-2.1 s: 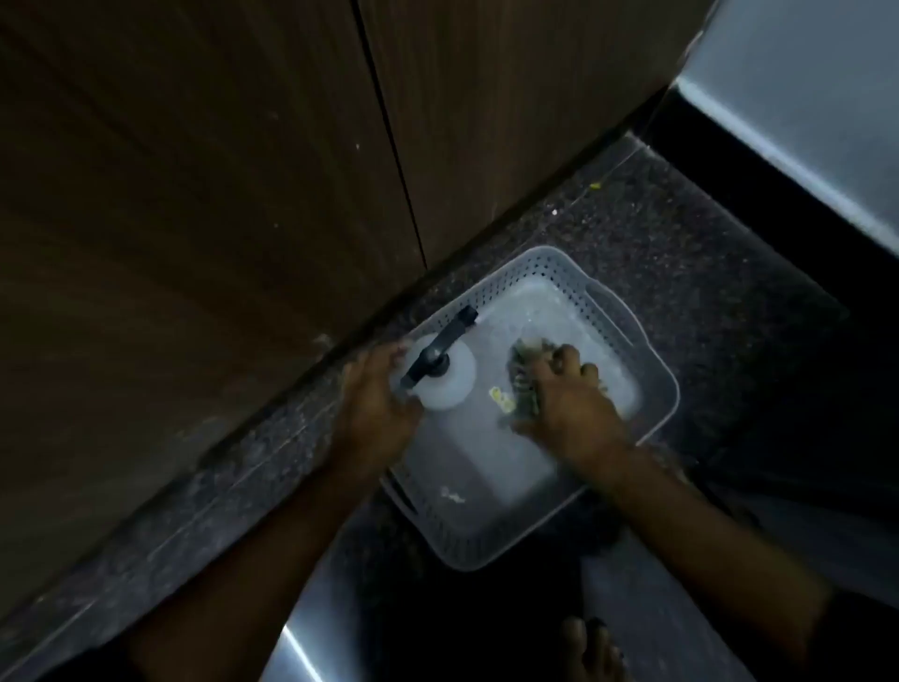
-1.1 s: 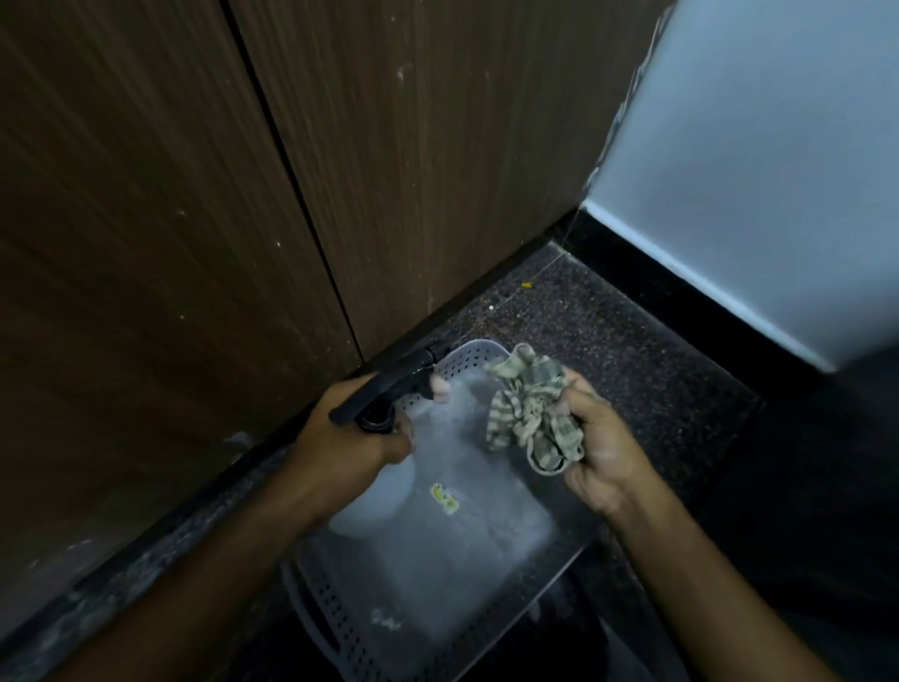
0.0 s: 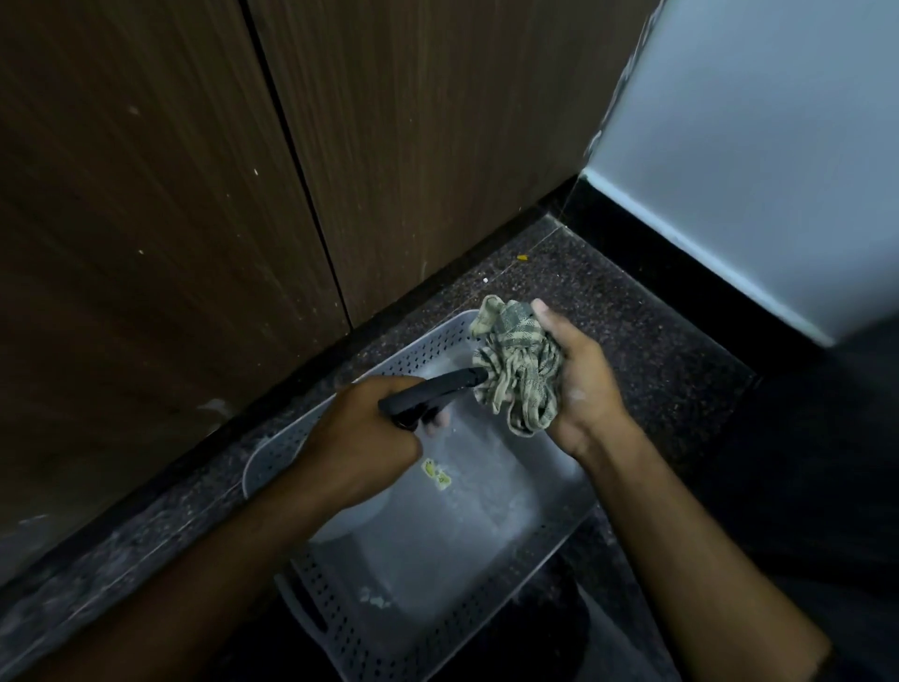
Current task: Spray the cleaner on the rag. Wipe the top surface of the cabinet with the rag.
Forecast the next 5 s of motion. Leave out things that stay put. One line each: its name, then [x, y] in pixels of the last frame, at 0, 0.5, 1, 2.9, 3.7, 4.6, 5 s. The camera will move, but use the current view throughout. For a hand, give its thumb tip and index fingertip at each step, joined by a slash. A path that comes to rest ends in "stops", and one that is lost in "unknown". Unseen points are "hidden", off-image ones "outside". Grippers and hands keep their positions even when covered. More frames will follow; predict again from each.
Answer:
white spray bottle with black trigger: [371, 474] [360, 467] [348, 471] [366, 454] [376, 443] stops
green and beige striped rag: [518, 366] [514, 367] [509, 364] [497, 366] hidden hidden outside
left hand: [406, 444]/[446, 427] [394, 444]/[455, 396] [390, 437]/[431, 417] [403, 437]/[424, 398] [704, 662]/[726, 616] outside outside
right hand: [529, 304]/[499, 319] [529, 308]/[500, 322] [521, 304]/[496, 320] [510, 308]/[486, 321] unknown

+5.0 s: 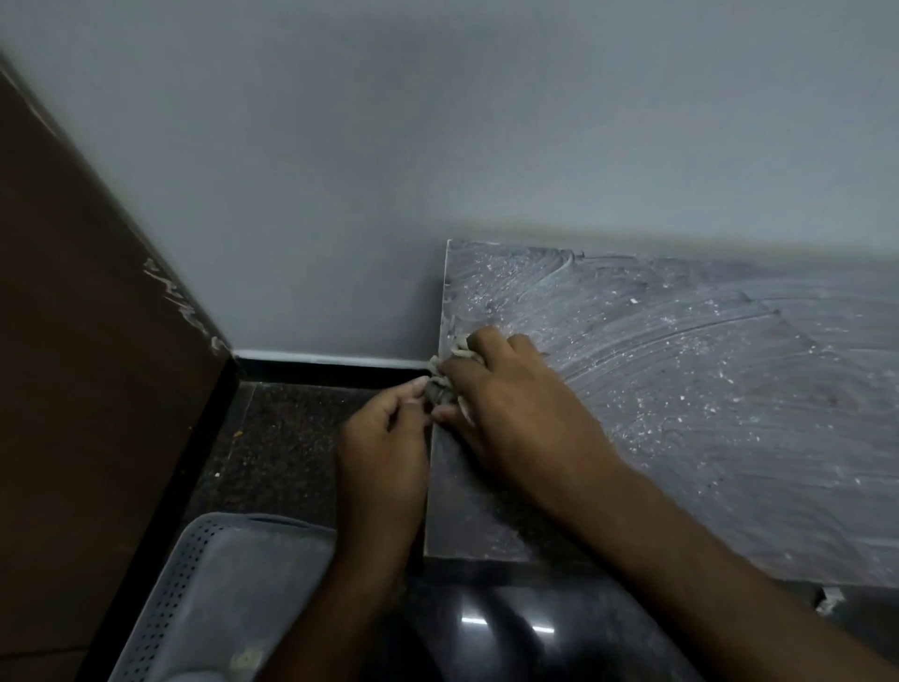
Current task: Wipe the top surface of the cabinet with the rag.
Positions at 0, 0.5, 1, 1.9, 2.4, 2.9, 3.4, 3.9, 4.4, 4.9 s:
green and beige striped rag: [457, 380] [452, 353] [453, 311] [520, 339] [547, 314] [558, 290] [526, 292] [610, 270] [507, 276] [459, 265]
left hand: [416, 401]/[437, 376] [418, 387]/[408, 344] [430, 327]/[431, 304] [443, 317]/[436, 290] [446, 315]/[437, 291] [447, 297]/[442, 281] [453, 295]/[441, 270] [440, 297]/[431, 265] [441, 293]/[439, 267] [440, 297]/[451, 298]
right hand: [432, 406]/[440, 363] [445, 376]/[435, 348] [455, 324]/[449, 303] [524, 371]/[506, 324] [541, 334]/[543, 305] [564, 311]/[550, 270] [531, 307]/[509, 269] [633, 280]/[614, 266] [509, 287]/[496, 268] [463, 280]/[453, 253]

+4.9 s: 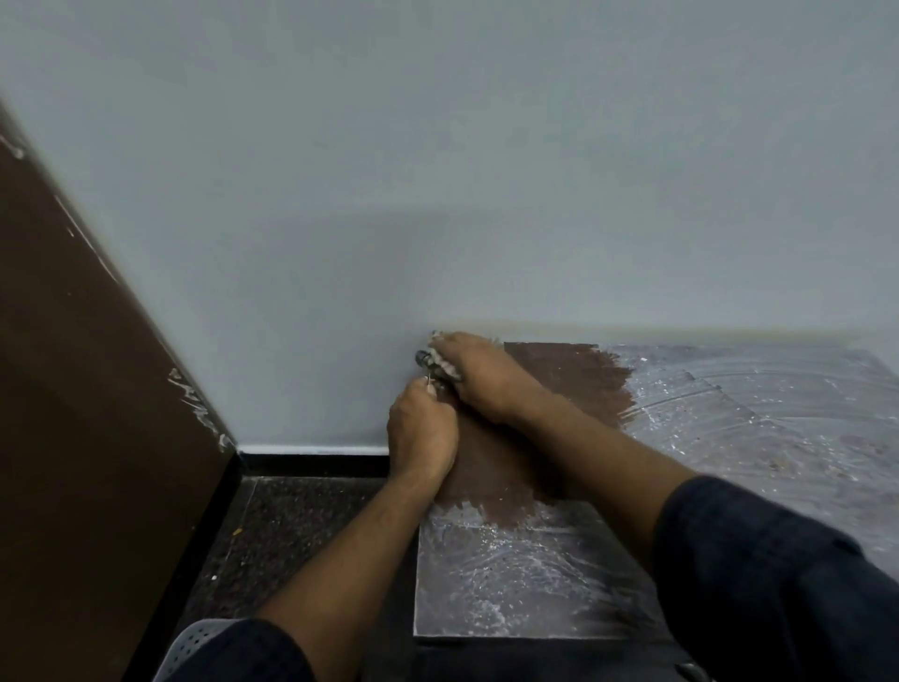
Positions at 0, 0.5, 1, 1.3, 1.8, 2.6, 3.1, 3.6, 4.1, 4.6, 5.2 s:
green and beige striped rag: [440, 363] [445, 357] [460, 364] [547, 355] [539, 355] [451, 413] [471, 422] [429, 523] [425, 563] [451, 528] [556, 577]
left hand: [424, 391]/[435, 390] [408, 379]/[418, 381] [430, 362]/[440, 367] [428, 363]/[437, 369] [430, 355]/[430, 359] [383, 375]/[425, 408] [346, 461]/[428, 490] [330, 486]/[388, 490] [328, 505]/[394, 506] [376, 496]/[404, 490] [523, 491]/[538, 476]
right hand: [443, 375]/[435, 352] [450, 366]/[437, 358] [470, 382]/[454, 361] [563, 363]/[546, 337] [552, 359]/[539, 353] [457, 433]/[429, 403] [491, 453]/[463, 432] [436, 560]/[406, 519] [449, 600]/[404, 540] [456, 539]/[428, 484] [559, 638]/[542, 515]

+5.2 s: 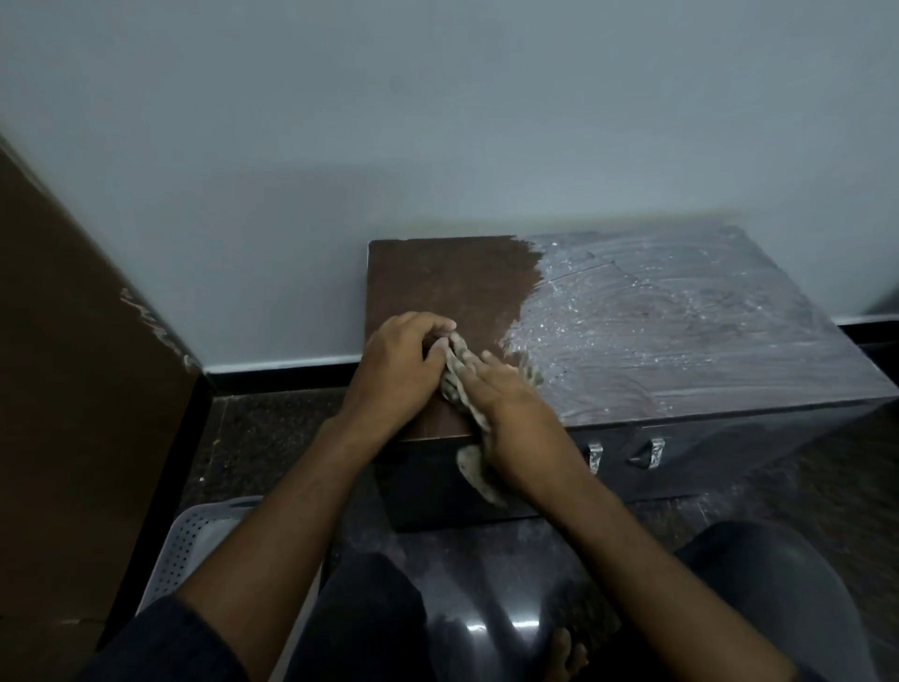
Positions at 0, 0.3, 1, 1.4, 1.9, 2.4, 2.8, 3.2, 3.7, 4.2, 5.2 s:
green and beige striped rag: [469, 398] [513, 371] [542, 384] [517, 375] [527, 373] [498, 343] [454, 335] [426, 302] [416, 295] [388, 322] [399, 399]
left hand: [442, 340]/[454, 329] [460, 336]/[471, 325] [482, 325]/[491, 310] [465, 321]/[474, 306] [412, 314]/[424, 300] [400, 300]/[409, 284] [388, 281]/[381, 256] [377, 279]/[362, 256] [340, 260]/[348, 268] [336, 274]/[358, 284] [340, 313]/[345, 303]
right hand: [471, 437]/[458, 358] [517, 371]/[502, 314] [533, 342]/[505, 294] [523, 355]/[491, 300] [512, 317]/[497, 275] [482, 298]/[461, 259] [431, 310]/[408, 275] [407, 272]/[388, 242] [398, 260]/[386, 239] [367, 313]/[356, 278] [392, 386]/[360, 339]

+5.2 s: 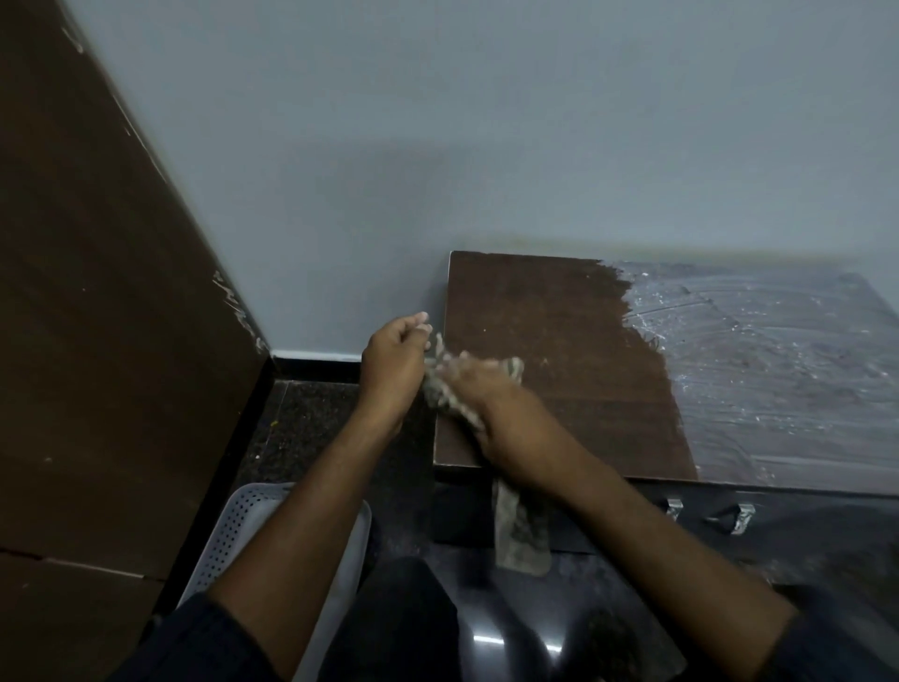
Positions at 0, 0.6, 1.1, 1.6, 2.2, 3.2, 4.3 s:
green and beige striped rag: [475, 422] [532, 396] [573, 389] [563, 371] [549, 355] [505, 295] [511, 283]
left hand: [423, 325]/[427, 315] [473, 332]/[490, 321] [515, 319]/[529, 300] [510, 315]/[527, 297] [491, 293]/[503, 273] [449, 286]/[442, 265] [443, 295]/[434, 285]
right hand: [468, 408]/[442, 355] [539, 402]/[515, 348] [576, 314]/[563, 297] [512, 385]/[539, 342] [548, 369]/[533, 330] [494, 298]/[489, 289] [503, 286]/[501, 299]

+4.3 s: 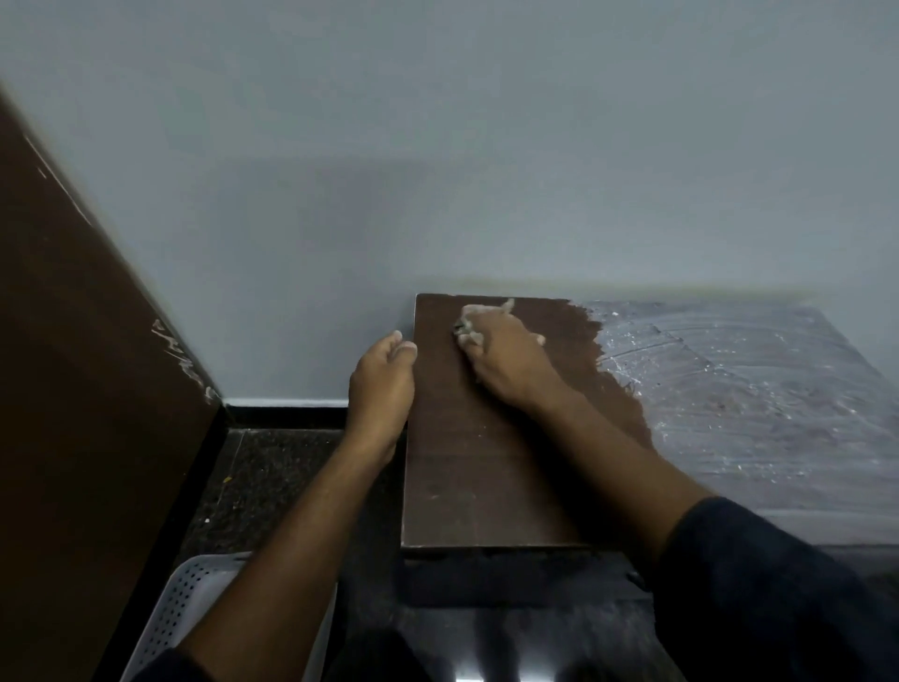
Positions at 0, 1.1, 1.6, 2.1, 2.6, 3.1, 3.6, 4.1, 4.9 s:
green and beige striped rag: [480, 328] [614, 445] [654, 460] [682, 445] [681, 454] [658, 393] [621, 370] [602, 349] [576, 318]
left hand: [408, 344]/[398, 331] [580, 424]/[591, 411] [611, 489]/[617, 468] [641, 462]/[643, 446] [642, 427]/[641, 413] [613, 383]/[609, 361] [601, 365]/[600, 353] [573, 337]/[574, 321] [548, 305]/[549, 289]
right hand: [472, 332]/[471, 345] [595, 449]/[585, 413] [656, 475]/[640, 427] [682, 462]/[668, 409] [659, 479]/[641, 426] [660, 398]/[645, 360] [613, 385]/[591, 363] [606, 361]/[583, 340] [570, 325]/[560, 318]

